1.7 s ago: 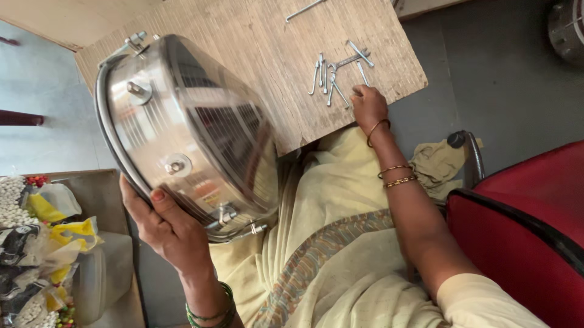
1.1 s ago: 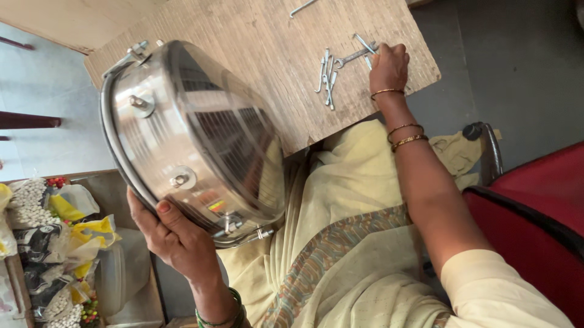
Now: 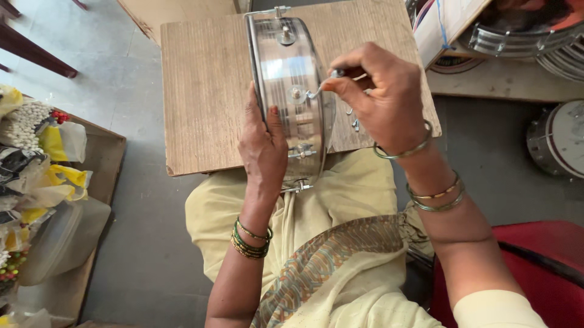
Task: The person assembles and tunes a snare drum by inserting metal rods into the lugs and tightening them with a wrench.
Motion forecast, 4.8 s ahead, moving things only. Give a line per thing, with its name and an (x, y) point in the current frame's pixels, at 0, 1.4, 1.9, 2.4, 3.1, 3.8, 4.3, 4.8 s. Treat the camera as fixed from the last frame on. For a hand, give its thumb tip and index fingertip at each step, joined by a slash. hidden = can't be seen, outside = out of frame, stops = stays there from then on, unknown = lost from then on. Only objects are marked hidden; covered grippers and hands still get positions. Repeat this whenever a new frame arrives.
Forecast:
hooked metal tension rod: (326, 84) (284, 96) (291, 95) (288, 96) (281, 94) (286, 95) stops
left hand: (271, 106)/(250, 79) (279, 113)/(237, 85) (278, 111)/(252, 86) (274, 116)/(249, 90) (266, 111)/(238, 86) (275, 112)/(242, 84) (278, 112)/(245, 84) (276, 110)/(247, 81)
right hand: (323, 82)/(338, 67) (305, 99)/(313, 87) (315, 95)/(323, 82) (316, 90)/(317, 85) (301, 97)/(309, 79) (306, 93)/(313, 85) (307, 91)/(319, 71) (319, 82)/(342, 33)

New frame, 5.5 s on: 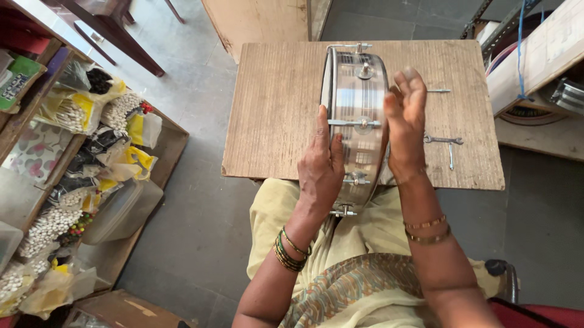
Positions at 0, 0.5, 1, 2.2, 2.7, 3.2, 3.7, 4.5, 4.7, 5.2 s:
left hand: (339, 135)/(319, 104) (336, 135)/(316, 106) (341, 135)/(324, 104) (337, 136)/(320, 105) (341, 136)/(323, 106) (339, 138)/(321, 107) (341, 138)/(316, 112) (341, 138)/(322, 118) stops
right hand: (387, 96)/(409, 67) (377, 119)/(407, 78) (378, 112)/(408, 78) (377, 126)/(394, 101) (374, 128)/(376, 122) (375, 128)/(374, 117) (376, 129)/(377, 122) (369, 126)/(372, 120) (369, 125)/(372, 119) (371, 121)/(372, 116)

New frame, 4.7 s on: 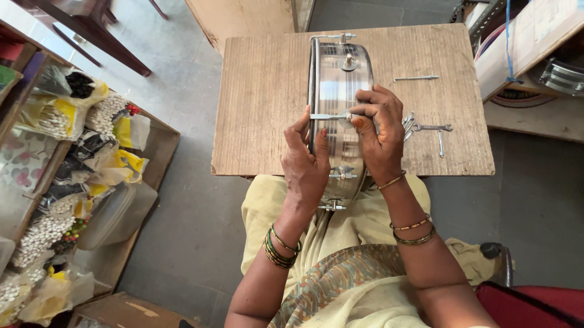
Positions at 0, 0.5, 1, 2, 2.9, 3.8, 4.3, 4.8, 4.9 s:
steel drum: (340, 121) (344, 125) (347, 124) (340, 134) (342, 112) (341, 112) (338, 122) stops
hooked metal tension rod: (336, 117) (336, 111) (340, 105) (334, 105) (342, 108) (338, 118) stops
left hand: (322, 131)/(302, 113) (321, 128)/(305, 109) (325, 122)/(311, 100) (319, 120)/(306, 101) (345, 93)/(321, 55) (322, 90)/(313, 51) (320, 93)/(303, 71) (322, 90)/(308, 67) (322, 90)/(309, 68)
right hand: (350, 117)/(353, 112) (352, 113)/(354, 109) (357, 107)/(358, 104) (350, 109)/(354, 103) (356, 108)/(359, 100) (349, 120)/(355, 108) (348, 122)/(352, 113) stops

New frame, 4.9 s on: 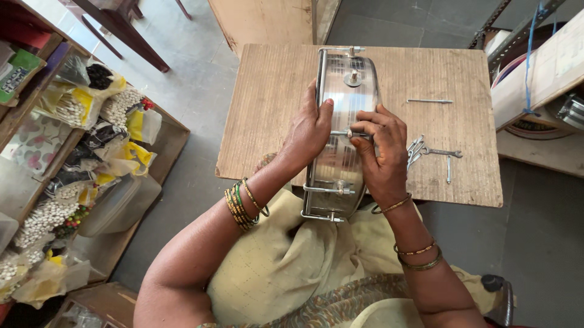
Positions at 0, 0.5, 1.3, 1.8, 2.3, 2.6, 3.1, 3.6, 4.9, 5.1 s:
steel drum: (343, 135) (341, 135) (318, 133) (332, 111) (346, 110) (341, 120) (343, 121) (338, 123) (338, 128) (337, 128)
hooked metal tension rod: (342, 133) (341, 133) (323, 169) stops
hooked metal tension rod: hidden hidden (421, 155) (421, 155) (421, 156) (413, 157) (431, 116) (352, 106) (333, 110) (332, 112)
left hand: (329, 100)/(318, 76) (328, 102)/(315, 77) (306, 89)/(309, 85) (321, 97)/(321, 85) (310, 99)/(308, 76) (306, 105)/(297, 74) (313, 108)/(298, 73) (315, 119)/(304, 79) (311, 111)/(307, 94) (305, 104)/(304, 101)
right hand: (352, 137)/(355, 128) (352, 136)/(354, 127) (365, 172)/(341, 181) (383, 148)/(360, 149) (413, 171)/(422, 169) (407, 168)/(418, 170) (454, 115)/(456, 115) (355, 97)/(370, 85) (351, 116)/(359, 107) (344, 120)/(357, 106)

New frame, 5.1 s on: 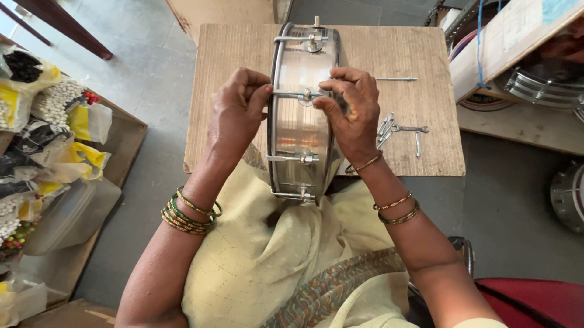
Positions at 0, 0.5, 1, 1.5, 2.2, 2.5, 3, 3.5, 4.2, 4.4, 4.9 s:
steel drum: (305, 111) (306, 111) (310, 107) (316, 110) (327, 107) (327, 107) (324, 109) stops
hooked metal tension rod: (298, 95) (295, 93) (298, 93) (309, 94) (324, 96) (326, 97) (326, 98) (324, 99) stops
left hand: (269, 88)/(267, 84) (270, 72)/(265, 85) (290, 106)/(274, 87) (296, 114)/(282, 90) (308, 108)/(283, 71) (311, 110)/(282, 72) (313, 112)/(281, 72) (313, 111)/(283, 72) (313, 107)/(292, 84) stops
right hand: (311, 102)/(323, 87) (316, 97)/(319, 89) (324, 97)/(328, 90) (336, 97)/(336, 92) (355, 95)/(353, 90) (350, 100)/(356, 95) (367, 79)/(385, 49) (348, 104)/(348, 97) (350, 96)/(350, 88) (350, 79)/(361, 56) (345, 71)/(369, 37)

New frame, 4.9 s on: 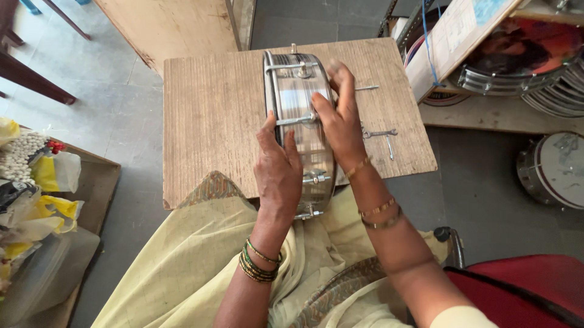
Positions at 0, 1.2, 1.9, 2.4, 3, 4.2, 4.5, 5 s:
hooked metal tension rod: (297, 120) (299, 120) (301, 119) (297, 121) (301, 124) (293, 119) (291, 123) (285, 121)
left hand: (289, 133)/(268, 114) (292, 134)/(271, 116) (292, 134)/(272, 118) (289, 134)/(267, 116) (295, 140)/(271, 122) (286, 134)/(261, 116) (284, 136)/(259, 113) (277, 135)/(253, 116)
right hand: (316, 95)/(333, 62) (319, 113)/(319, 112) (330, 118)/(322, 111) (316, 123)/(318, 115) (317, 118)/(318, 113) (308, 127)/(313, 113) (308, 122)/(313, 114) (302, 117)/(305, 110)

